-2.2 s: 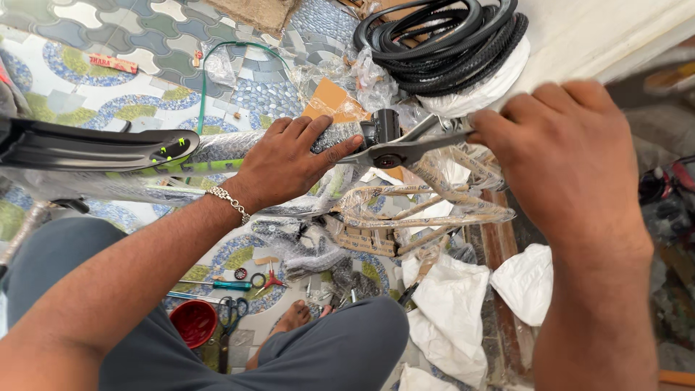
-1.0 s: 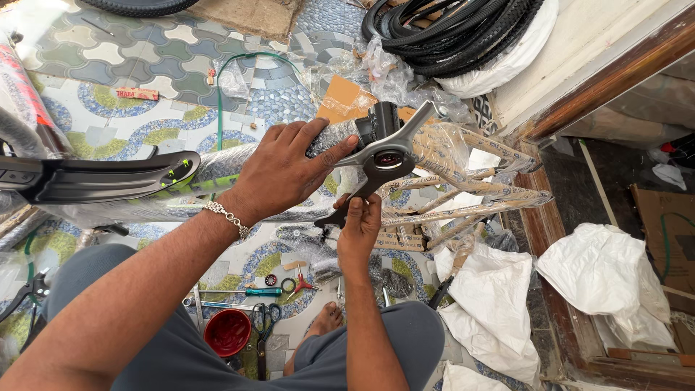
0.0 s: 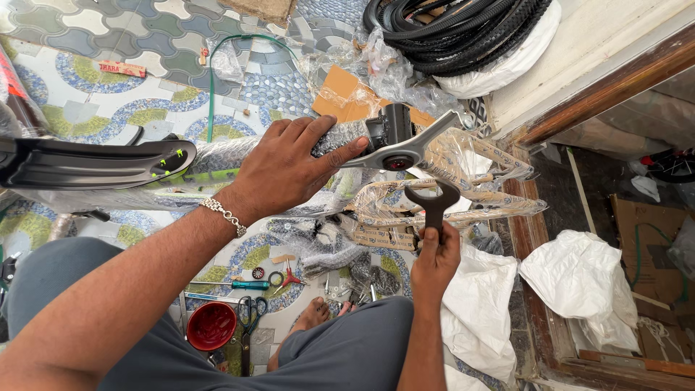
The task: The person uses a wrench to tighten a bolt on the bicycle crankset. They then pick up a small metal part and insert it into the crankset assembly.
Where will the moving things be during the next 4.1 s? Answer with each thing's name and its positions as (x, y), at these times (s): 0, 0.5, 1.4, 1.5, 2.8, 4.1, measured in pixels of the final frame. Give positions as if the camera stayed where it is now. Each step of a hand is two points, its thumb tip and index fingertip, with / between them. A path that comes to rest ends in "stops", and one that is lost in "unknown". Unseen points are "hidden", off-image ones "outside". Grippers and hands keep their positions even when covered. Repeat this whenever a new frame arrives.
long dark double-ended wrench: (433, 226) (420, 210) (416, 222) (416, 209) (529, 145) (349, 193)
right hand: (430, 229)/(431, 223) (417, 212)/(416, 206) (411, 224)/(410, 221) (411, 215)/(411, 212) (503, 156)/(508, 134) (352, 193)/(342, 192)

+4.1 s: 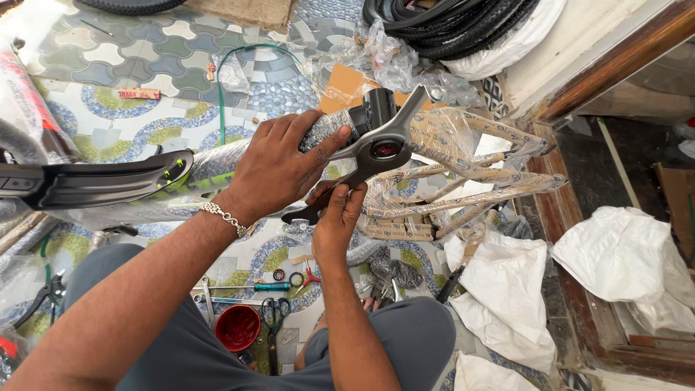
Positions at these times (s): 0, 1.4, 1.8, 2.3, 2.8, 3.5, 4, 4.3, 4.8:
long dark double-ended wrench: (340, 188) (408, 207) (409, 190) (434, 196) (423, 184) (506, 130) (499, 92) (484, 87) (426, 75)
left hand: (323, 163)/(349, 128) (322, 167)/(343, 127) (321, 168)/(344, 129) (322, 166)/(345, 129) (322, 167)/(344, 129) (320, 155)/(350, 125) (322, 145)/(357, 115) (328, 148)/(363, 117) (328, 145)/(368, 116)
right hand: (341, 188)/(333, 188) (405, 206)/(395, 214) (403, 188)/(395, 194) (427, 194)/(426, 205) (415, 184)/(417, 196) (478, 143)/(502, 129) (459, 119)/(492, 103) (466, 105)/(470, 86) (391, 114)/(396, 107)

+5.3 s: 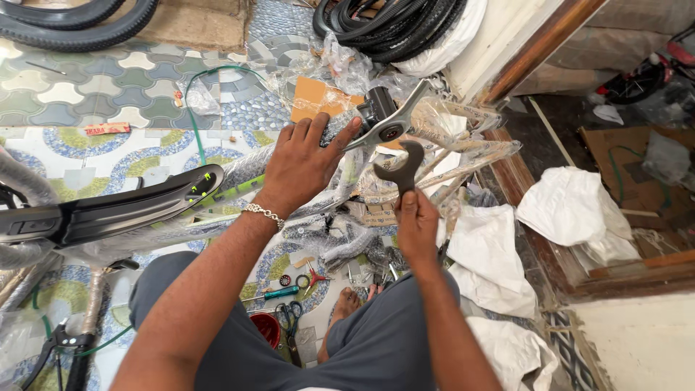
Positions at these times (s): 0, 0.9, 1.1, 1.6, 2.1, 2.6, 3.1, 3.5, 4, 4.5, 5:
long dark double-ended wrench: (408, 197) (394, 177) (386, 178) (415, 170) (418, 171) (422, 172) (435, 152) (505, 134) (439, 186) (445, 149) (457, 138)
left hand: (336, 154)/(359, 119) (339, 168)/(359, 128) (338, 167)/(358, 126) (340, 164)/(361, 127) (337, 155)/(356, 120) (343, 158)/(355, 117) (342, 157)/(355, 118) (341, 157)/(357, 119) (342, 154)/(359, 113) (341, 156)/(357, 117) (341, 155)/(370, 110)
right hand: (407, 187)/(395, 205) (396, 177)/(383, 186) (388, 176)/(373, 187) (409, 168)/(406, 174) (479, 173)/(493, 181) (420, 171)/(413, 185) (424, 152)/(428, 153) (489, 126)/(510, 139) (429, 194)/(439, 177) (428, 150)/(435, 151) (437, 140)/(449, 135)

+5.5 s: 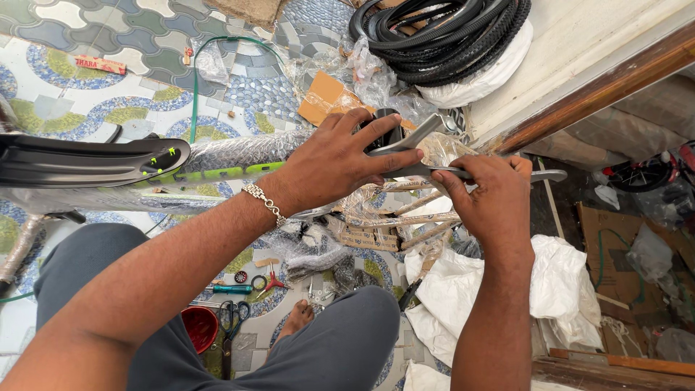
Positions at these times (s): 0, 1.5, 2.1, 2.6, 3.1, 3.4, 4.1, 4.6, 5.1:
long dark double-ended wrench: (467, 174) (481, 169) (488, 162) (510, 108) (482, 115) (498, 132) (440, 226) (536, 164) (504, 145)
left hand: (380, 185)/(423, 155) (341, 178)/(375, 118) (331, 179)/(380, 123) (329, 181)/(377, 125) (330, 185)/(377, 125) (331, 188)/(377, 127) (331, 185)/(378, 123) (333, 185)/(379, 127) (331, 194)/(380, 147)
right hand: (434, 174)/(453, 171) (547, 168)/(510, 174) (558, 151)/(545, 139) (530, 83)/(541, 67) (485, 91)/(486, 78) (521, 108)/(515, 101) (496, 239)/(473, 234) (577, 151)/(543, 144) (555, 113)/(521, 119)

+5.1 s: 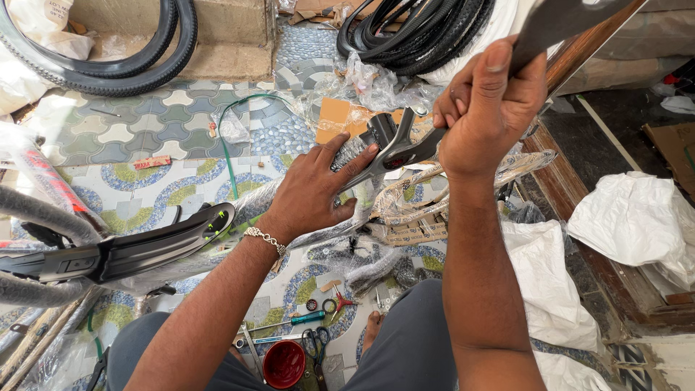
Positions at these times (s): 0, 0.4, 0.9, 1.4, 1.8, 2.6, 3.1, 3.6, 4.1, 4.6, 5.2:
long dark double-ended wrench: (472, 102) (487, 102) (467, 95) (421, 88) (346, 103) (491, 192) (414, 190) (425, 184) (421, 184) (409, 182) (420, 177)
left hand: (345, 199)/(371, 143) (332, 176)/(336, 130) (340, 156)/(342, 130) (334, 163)/(347, 137) (331, 181)/(344, 166) (337, 189)/(361, 153) (336, 195)/(360, 158) (331, 198)/(358, 160) stops
right hand: (504, 56)/(483, 71) (523, 67)/(497, 83) (522, 29)/(495, 63) (425, 11)/(416, 35) (274, 91)/(296, 71) (559, 201)/(524, 193) (448, 200)/(437, 194) (471, 197)/(452, 188) (462, 188)/(444, 182) (449, 183)/(431, 170) (459, 176)/(444, 157)

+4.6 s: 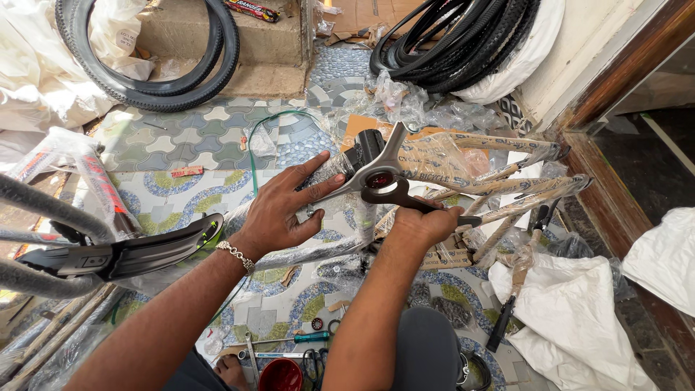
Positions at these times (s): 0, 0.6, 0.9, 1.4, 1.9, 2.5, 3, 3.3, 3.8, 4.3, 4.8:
long dark double-ended wrench: (424, 206) (432, 201) (443, 204) (453, 202) (487, 175) (411, 104) (271, 173) (279, 199) (289, 208) (487, 225) (460, 192)
left hand: (316, 214)/(342, 179) (316, 216)/(342, 178) (313, 215)/(341, 177) (309, 217)/(338, 176) (309, 214)/(336, 173) (304, 215)/(333, 175) (323, 219)/(325, 186) (315, 198)/(331, 164) (307, 193)/(327, 163) (316, 205)/(327, 167) (316, 203)/(329, 171)
right hand: (466, 210)/(449, 194) (474, 203)/(459, 181) (486, 200)/(471, 181) (508, 189)/(490, 173) (543, 138)/(528, 134) (412, 62)/(423, 43) (209, 178)/(224, 160) (214, 220)/(229, 203) (228, 244)/(238, 234) (564, 227)/(526, 212) (534, 189)/(502, 184)

